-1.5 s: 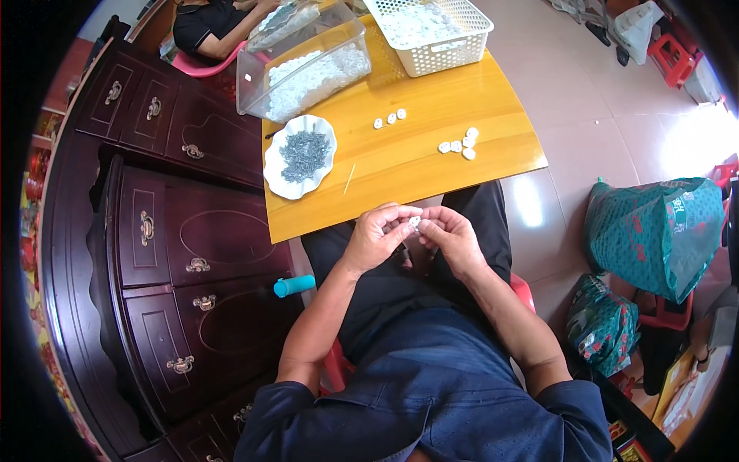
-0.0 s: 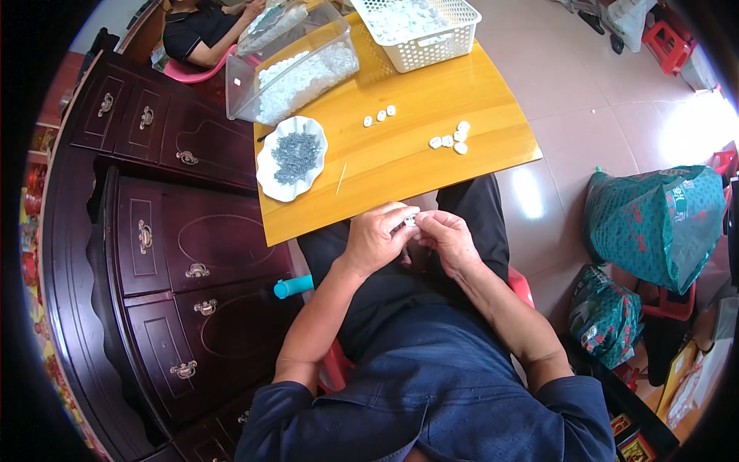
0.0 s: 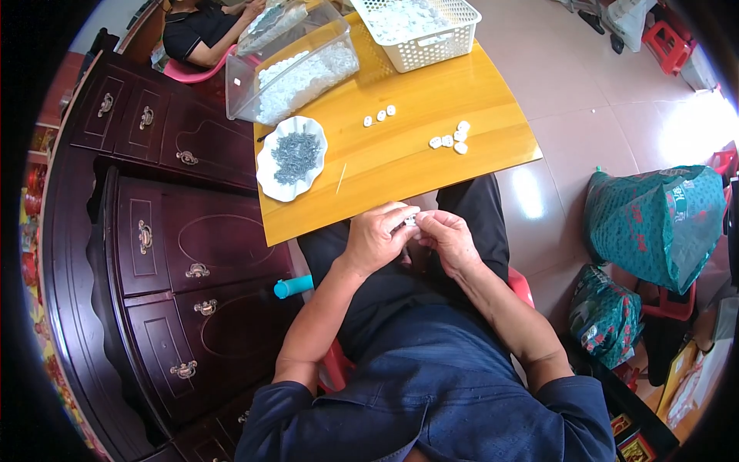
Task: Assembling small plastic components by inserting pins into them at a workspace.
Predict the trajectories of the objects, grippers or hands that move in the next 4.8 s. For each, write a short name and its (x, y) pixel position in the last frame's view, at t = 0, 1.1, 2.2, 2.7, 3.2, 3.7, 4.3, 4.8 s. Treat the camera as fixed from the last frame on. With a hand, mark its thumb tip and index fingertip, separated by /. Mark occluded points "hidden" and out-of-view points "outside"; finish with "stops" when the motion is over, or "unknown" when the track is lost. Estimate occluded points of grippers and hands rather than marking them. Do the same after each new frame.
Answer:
small white plastic component: (410, 221) (421, 211) (437, 213) (447, 219) hidden hidden hidden hidden
left hand: (414, 228)/(415, 210) (422, 213)/(425, 200) (436, 213)/(448, 198) (464, 181)/(466, 137) (476, 211)/(482, 177) (457, 239)/(464, 215) (420, 244)/(423, 236) (359, 227)/(362, 219)
right hand: (421, 215)/(415, 220) (431, 208)/(425, 211) (453, 199)/(437, 199) (457, 199)/(438, 198) (474, 180)/(458, 173) (476, 193)/(467, 209) outside (331, 43)/(343, 65)

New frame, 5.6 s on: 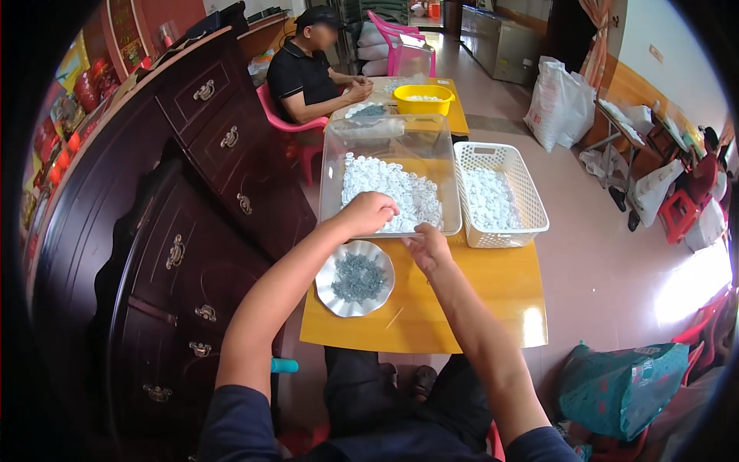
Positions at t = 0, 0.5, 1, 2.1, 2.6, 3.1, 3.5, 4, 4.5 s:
handful of white plastic components: hidden hidden hidden hidden (417, 231) (427, 226) (423, 199) (405, 198) (399, 181)
left hand: (390, 212)/(397, 213) (394, 217)/(398, 216) (416, 207)/(398, 214) (433, 215)/(415, 219) (436, 213)/(437, 224) (437, 203)/(441, 213) (427, 179)/(435, 188) (415, 176)/(419, 185) (401, 161)/(405, 169)
right hand: (416, 224)/(414, 221) (410, 233)/(411, 229) (407, 238)/(415, 228) (401, 234)/(415, 223) (401, 231)/(411, 224) (400, 232)/(409, 225) (403, 232)/(413, 222) (408, 219)/(409, 220) (409, 215)/(410, 220)

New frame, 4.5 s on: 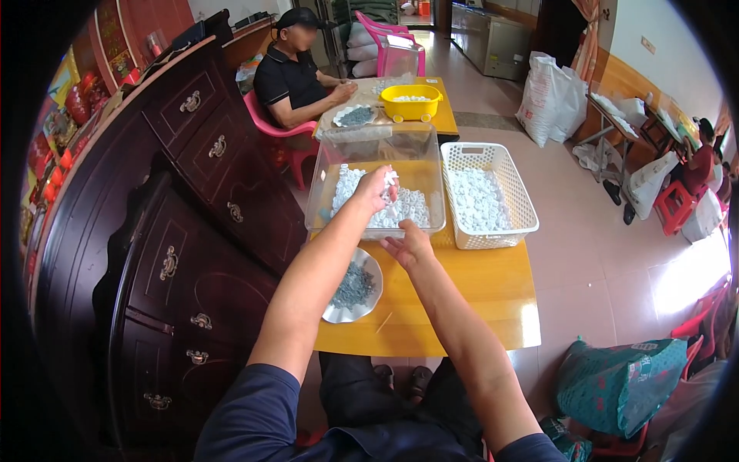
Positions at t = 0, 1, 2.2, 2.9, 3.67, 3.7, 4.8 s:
handful of white plastic components: (389, 185) (403, 209) (450, 295) (443, 296) stops
left hand: (390, 166)/(395, 173) (405, 187)/(408, 200) (450, 303)/(454, 290) (415, 324)/(420, 314) (415, 296)/(423, 285) stops
right hand: (399, 220)/(401, 224) (483, 268)/(476, 262) (456, 313)/(470, 293) (446, 291)/(470, 267) (473, 307)/(489, 291) stops

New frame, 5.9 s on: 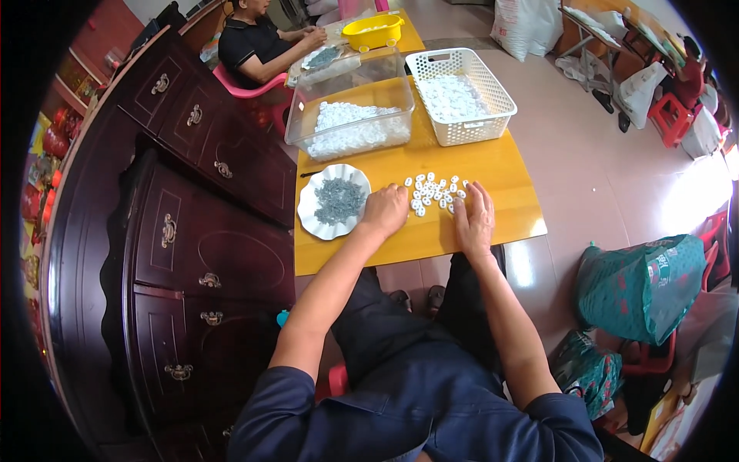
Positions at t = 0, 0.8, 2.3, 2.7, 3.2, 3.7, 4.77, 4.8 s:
small white plastic component: (420, 211) (411, 212) (441, 279) (436, 280) (436, 280) (436, 281) (451, 268) (452, 268)
left hand: (403, 198)/(399, 199) (391, 245)/(392, 243) (430, 275)/(432, 264) (432, 279)/(434, 264) (434, 280)/(436, 264) (435, 277)/(439, 263) (407, 207)/(405, 204) (406, 208)/(404, 206)
right hand: (460, 203)/(471, 185) (414, 215)/(414, 208) (446, 277)/(446, 274) (443, 281)/(443, 278) (441, 282)/(442, 279) (442, 281)/(443, 279) (458, 267)/(458, 263) (458, 267)/(458, 264)

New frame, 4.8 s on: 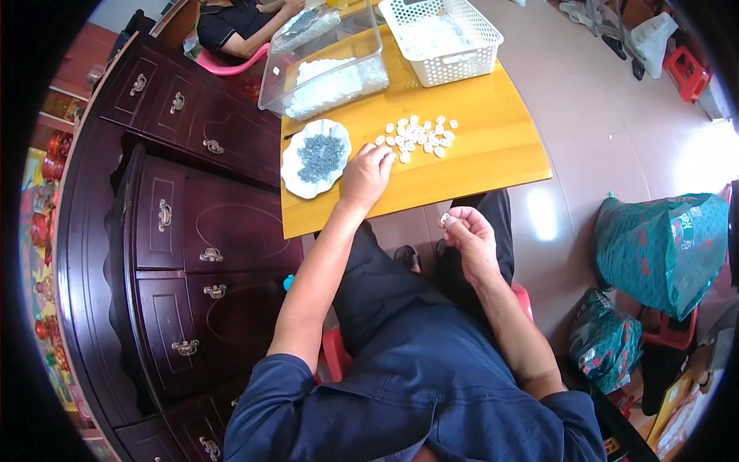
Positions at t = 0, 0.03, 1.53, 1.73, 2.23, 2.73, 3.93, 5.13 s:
small white plastic component: (445, 218) (445, 219) (439, 223) (439, 224) (436, 223) (438, 223) (435, 225) (433, 228)
pinch of small metal pins: hidden hidden hidden (316, 150) (369, 126) (412, 133) stops
left hand: (390, 155)/(388, 152) (389, 156)/(387, 154) (322, 155)/(323, 152) (321, 151)/(320, 150) (372, 130)/(371, 128) (409, 138)/(408, 136) (382, 127)/(383, 125) (321, 153)/(318, 151)
right hand: (448, 217)/(448, 213) (448, 217)/(449, 213) (442, 220)/(443, 218) (442, 222)/(443, 220) (441, 222)/(442, 219) (442, 221)/(443, 218) (438, 222)/(439, 221) (437, 225)/(438, 223)

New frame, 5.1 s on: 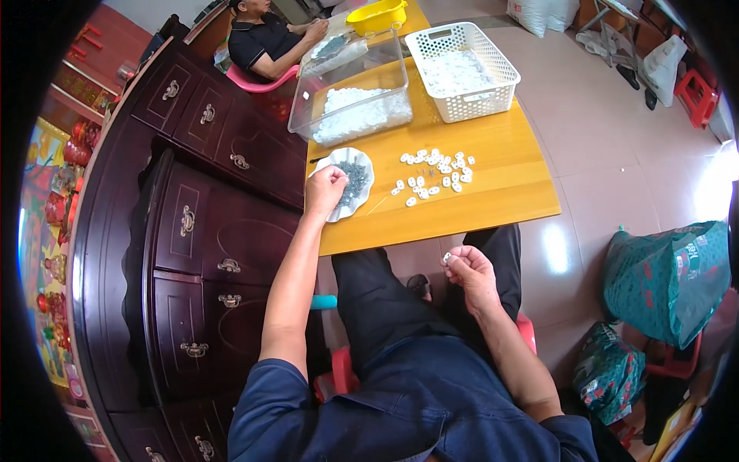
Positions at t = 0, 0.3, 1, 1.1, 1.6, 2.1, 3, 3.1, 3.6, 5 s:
left hand: (345, 179)/(343, 177) (343, 173)/(340, 171) (403, 155)/(402, 153) (404, 158)/(403, 156) (407, 188)/(408, 189) (436, 254)/(441, 255) (434, 258)/(436, 259) (434, 259)/(435, 259) (436, 260)/(436, 261) (410, 202)/(406, 198)

